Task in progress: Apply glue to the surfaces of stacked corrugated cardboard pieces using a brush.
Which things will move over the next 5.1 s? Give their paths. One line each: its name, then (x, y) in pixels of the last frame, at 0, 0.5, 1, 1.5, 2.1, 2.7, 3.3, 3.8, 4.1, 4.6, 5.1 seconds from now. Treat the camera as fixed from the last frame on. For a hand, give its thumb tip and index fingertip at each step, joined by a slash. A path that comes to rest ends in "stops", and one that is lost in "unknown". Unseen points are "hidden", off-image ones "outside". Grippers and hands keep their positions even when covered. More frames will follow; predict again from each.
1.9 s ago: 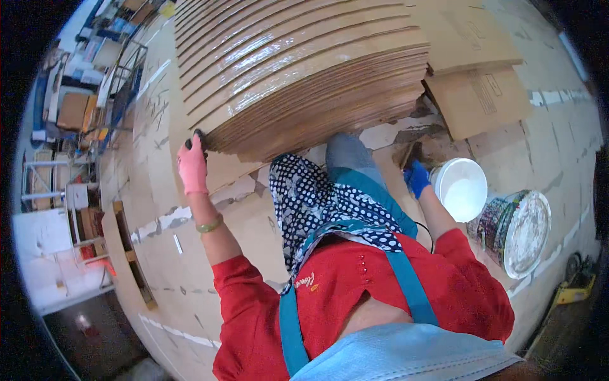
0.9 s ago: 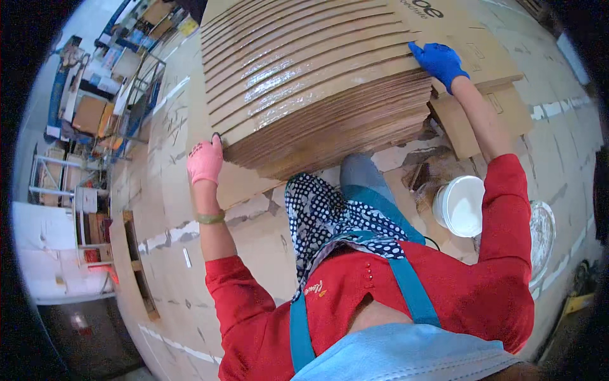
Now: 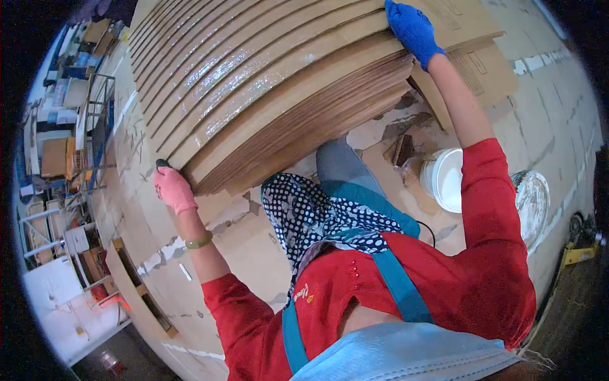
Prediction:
fanned stack of cardboard sheets: (252, 62) (254, 60) (252, 60) (250, 60) (241, 48) (228, 40) (230, 38) (229, 38) (233, 37) (234, 36) (237, 32)
left hand: (160, 167)/(164, 169) (153, 173)/(156, 175) (171, 185)/(168, 187) (156, 175)/(160, 170) (170, 166)/(170, 169) (168, 162)/(163, 167) (172, 139)/(170, 153) (163, 159)/(177, 160) (191, 179)/(185, 172) (181, 162)/(190, 165) (173, 172)/(176, 155)
right hand: (388, 9)/(397, 12) (393, 1)/(401, 9) (382, 16)/(404, 26) (397, 7)/(397, 16) (389, 7)/(395, 21) (385, 0)/(391, 13) outside/(374, 2) outside/(377, 12) outside/(374, 12) outside/(375, 10) (391, 1)/(379, 3)

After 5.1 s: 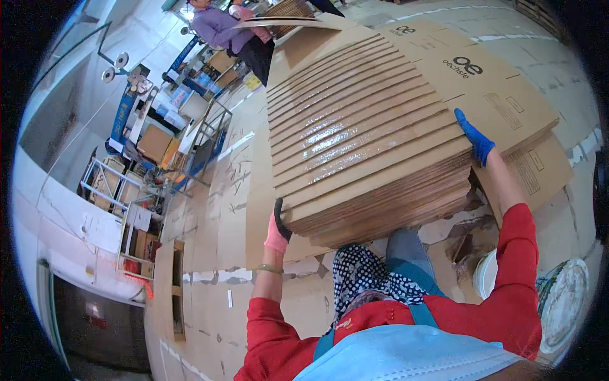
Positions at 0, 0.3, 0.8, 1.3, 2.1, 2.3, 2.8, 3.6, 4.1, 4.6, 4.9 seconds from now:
fanned stack of cardboard sheets: (354, 124) (352, 130) (353, 143) (359, 141) (358, 152) (358, 155) (359, 163) (355, 153) (366, 149) (357, 147) (358, 156)
left hand: (279, 206)/(285, 197) (281, 210)/(286, 199) (280, 211)/(282, 223) (261, 201)/(276, 202) (270, 200)/(271, 206) (273, 199)/(273, 206) (273, 225)/(272, 225) (270, 203)/(269, 205) (273, 197)/(273, 204) (277, 182)/(278, 193) (284, 185)/(276, 196)
right hand: (459, 111)/(453, 112) (461, 113)/(453, 115) (458, 134)/(457, 125) (465, 109)/(465, 126) (454, 114)/(462, 128) (454, 113)/(463, 126) (463, 130)/(462, 120) (461, 123)/(469, 127) (457, 116)/(466, 122) (440, 105)/(440, 106) (443, 107)/(448, 111)

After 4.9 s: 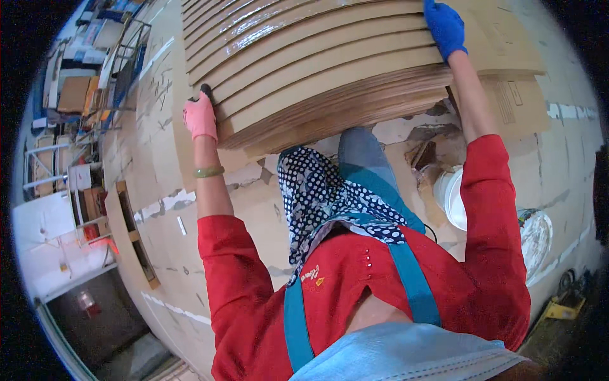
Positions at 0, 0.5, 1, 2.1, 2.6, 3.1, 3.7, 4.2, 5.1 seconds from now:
fanned stack of cardboard sheets: (300, 40) (301, 48) (305, 34) (332, 21) (302, 55) (295, 63) (294, 51) (305, 41) (303, 37)
left hand: (203, 89)/(198, 103) (209, 131)/(207, 137) (193, 130)/(189, 117) (200, 104)/(210, 100) (248, 133)/(245, 123) (217, 126)/(226, 119) (191, 113)/(201, 108) (217, 98)/(210, 110) (204, 136)/(205, 126)
right hand: outside/(429, 6) (452, 39)/(439, 21) (453, 28)/(453, 29) (502, 43)/(491, 44) (465, 55)/(455, 54) (457, 59)/(448, 58) (467, 20)/(461, 17) (441, 6)/(444, 7) (473, 47)/(452, 21)

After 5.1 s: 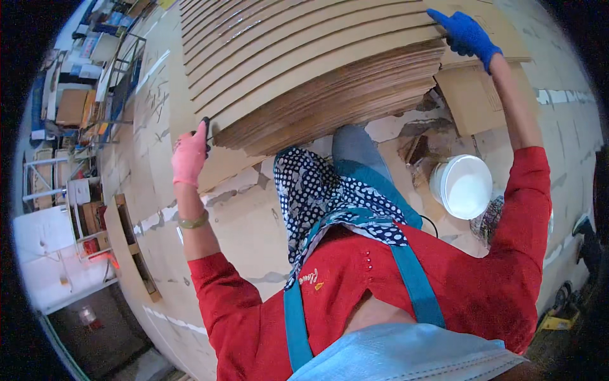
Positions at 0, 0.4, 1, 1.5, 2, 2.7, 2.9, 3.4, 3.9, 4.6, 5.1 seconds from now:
wide wooden glue brush: (416, 150) (416, 150) (416, 150) (416, 150) (416, 150) (416, 150) (416, 150) (425, 152) (483, 172) (470, 187) (488, 194)
fanned stack of cardboard sheets: (295, 36) (301, 32) (296, 39) (305, 51) (302, 49) (286, 36) (262, 28) (275, 23) (270, 20) (274, 20) (277, 21)
left hand: (202, 134)/(203, 125) (193, 127)/(202, 123) (194, 121)/(195, 126) (185, 112)/(190, 115) (205, 97)/(209, 94) (181, 70)/(186, 70) (194, 61)/(195, 66) (202, 54)/(192, 69) (198, 53)/(189, 68) unknown
right hand: (457, 37)/(436, 15) (446, 28)/(447, 17) (431, 11)/(434, 24) (438, 19)/(439, 16) (427, 7)/(425, 7) (423, 120)/(424, 109) (408, 184)/(409, 173) (437, 144)/(430, 141) (492, 181)/(487, 173) (482, 190)/(478, 187) (501, 207)/(494, 198)

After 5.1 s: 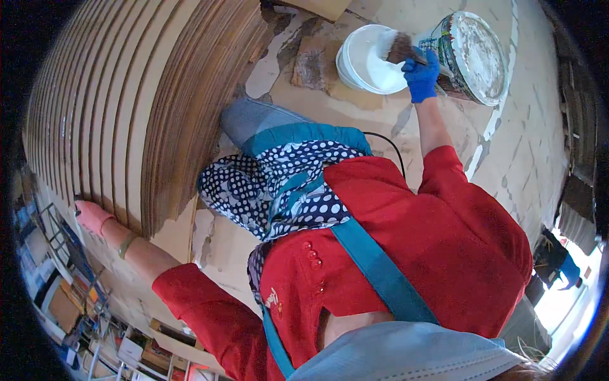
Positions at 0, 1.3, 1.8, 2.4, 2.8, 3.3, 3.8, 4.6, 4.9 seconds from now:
wide wooden glue brush: (402, 50) outside (64, 133) (72, 126) (99, 132) (73, 159) (56, 162) (82, 225) (85, 235)
fanned stack of cardboard sheets: (95, 105) (117, 92) (119, 107) (117, 111) (107, 118) (101, 120) (99, 114) (103, 120) (109, 115)
left hand: (75, 195)/(85, 207) (68, 196)/(75, 191) (66, 196)/(72, 194) (67, 198)/(72, 195) (66, 197)/(76, 195) (67, 198)/(74, 194) stops
right hand: (426, 50)/(412, 47) (372, 27)/(365, 10) (50, 88)/(63, 72) (65, 88)/(81, 77) (93, 88)/(100, 77) (57, 132)/(68, 120) (42, 147)/(49, 132) (86, 154)/(92, 143) (46, 172)/(52, 152)

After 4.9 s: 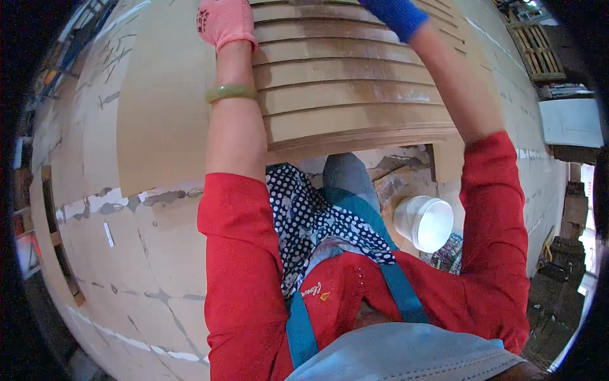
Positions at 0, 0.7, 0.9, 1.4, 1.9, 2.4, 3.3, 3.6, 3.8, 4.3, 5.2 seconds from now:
wide wooden glue brush: (341, 84) (340, 113) (340, 122) (346, 136) (327, 58) (397, 25) (447, 75) (440, 68) (439, 68) (428, 3) (427, 76)
fanned stack of cardboard sheets: (338, 48) (336, 66) (331, 64) (333, 62) (328, 53) (337, 43) (334, 32) (336, 32) (335, 33) (336, 30) (331, 32)
left hand: outside/(219, 2) outside outside outside outside/(213, 10) outside/(220, 7) outside/(212, 11) outside/(211, 7) outside/(210, 8) outside/(218, 10) outside/(206, 11)
right hand: outside (339, 7)/(354, 18) (352, 100)/(356, 99) (349, 120)/(352, 109) (329, 20)/(338, 25) outside/(400, 2) (457, 54)/(449, 58) (461, 59)/(451, 49) (459, 65)/(448, 55) outside (440, 45)/(433, 48)

